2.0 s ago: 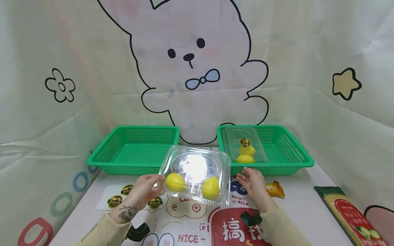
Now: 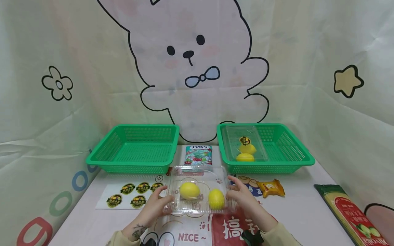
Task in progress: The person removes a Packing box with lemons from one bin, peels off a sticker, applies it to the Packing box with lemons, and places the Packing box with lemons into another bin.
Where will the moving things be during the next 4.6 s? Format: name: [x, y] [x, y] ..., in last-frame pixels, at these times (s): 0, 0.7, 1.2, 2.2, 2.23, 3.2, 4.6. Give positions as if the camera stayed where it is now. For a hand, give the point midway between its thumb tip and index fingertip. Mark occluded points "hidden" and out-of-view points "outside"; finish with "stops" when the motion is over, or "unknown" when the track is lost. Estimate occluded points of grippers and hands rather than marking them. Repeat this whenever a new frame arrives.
white sticker sheet: [130, 195] [130, 195] [132, 195] [133, 185] [133, 184] [179, 204] [131, 198]
round black and yellow sticker: [114, 200] [114, 200] [115, 196] [116, 189] [117, 187] hidden [206, 209]
left hand: [172, 192] [170, 188] [128, 189] [109, 181] [109, 179] [187, 207] [132, 185]
right hand: [230, 187] [230, 183] [248, 184] [247, 186] [247, 186] [194, 218] [208, 207]

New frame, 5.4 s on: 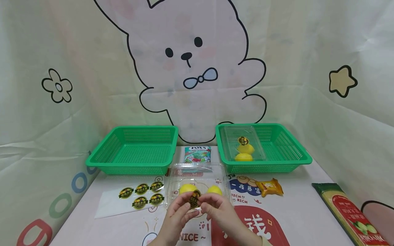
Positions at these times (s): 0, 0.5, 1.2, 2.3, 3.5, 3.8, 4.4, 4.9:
round black and yellow sticker: [195, 199] [191, 189] [197, 176] [199, 180] stops
left hand: [196, 198] [186, 188] [196, 195] [207, 201] [201, 194] [203, 193] [204, 197] [180, 186]
right hand: [202, 203] [198, 197] [205, 184] [203, 186] [202, 187] [203, 186] [203, 187] [225, 175]

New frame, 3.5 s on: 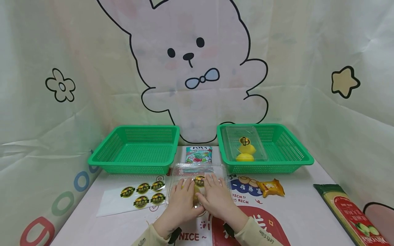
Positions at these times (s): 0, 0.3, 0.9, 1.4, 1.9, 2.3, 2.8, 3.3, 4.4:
clear plastic box with two lemons: [199, 187] [199, 187] [199, 187] [199, 187] [200, 186] [199, 189] [192, 189] [194, 179] [205, 196]
round black and yellow sticker: [200, 181] [201, 181] [201, 182] [200, 180] [200, 179] [199, 183] [194, 182] [196, 171] [207, 187]
left hand: [202, 194] [204, 193] [205, 197] [181, 186] [170, 191] [170, 196] [159, 189] [169, 189] [187, 191]
right hand: [203, 187] [205, 186] [204, 187] [226, 175] [230, 183] [228, 189] [225, 188] [224, 186] [239, 189]

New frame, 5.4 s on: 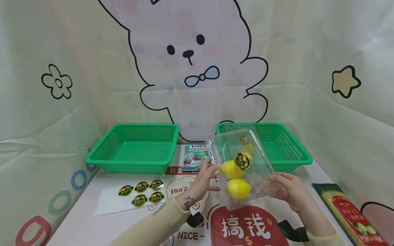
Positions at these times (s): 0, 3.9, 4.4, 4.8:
clear plastic box with two lemons: [241, 167] hidden [276, 142] [274, 142]
round black and yellow sticker: [242, 161] hidden [279, 135] [278, 136]
left hand: [218, 161] [245, 170] stops

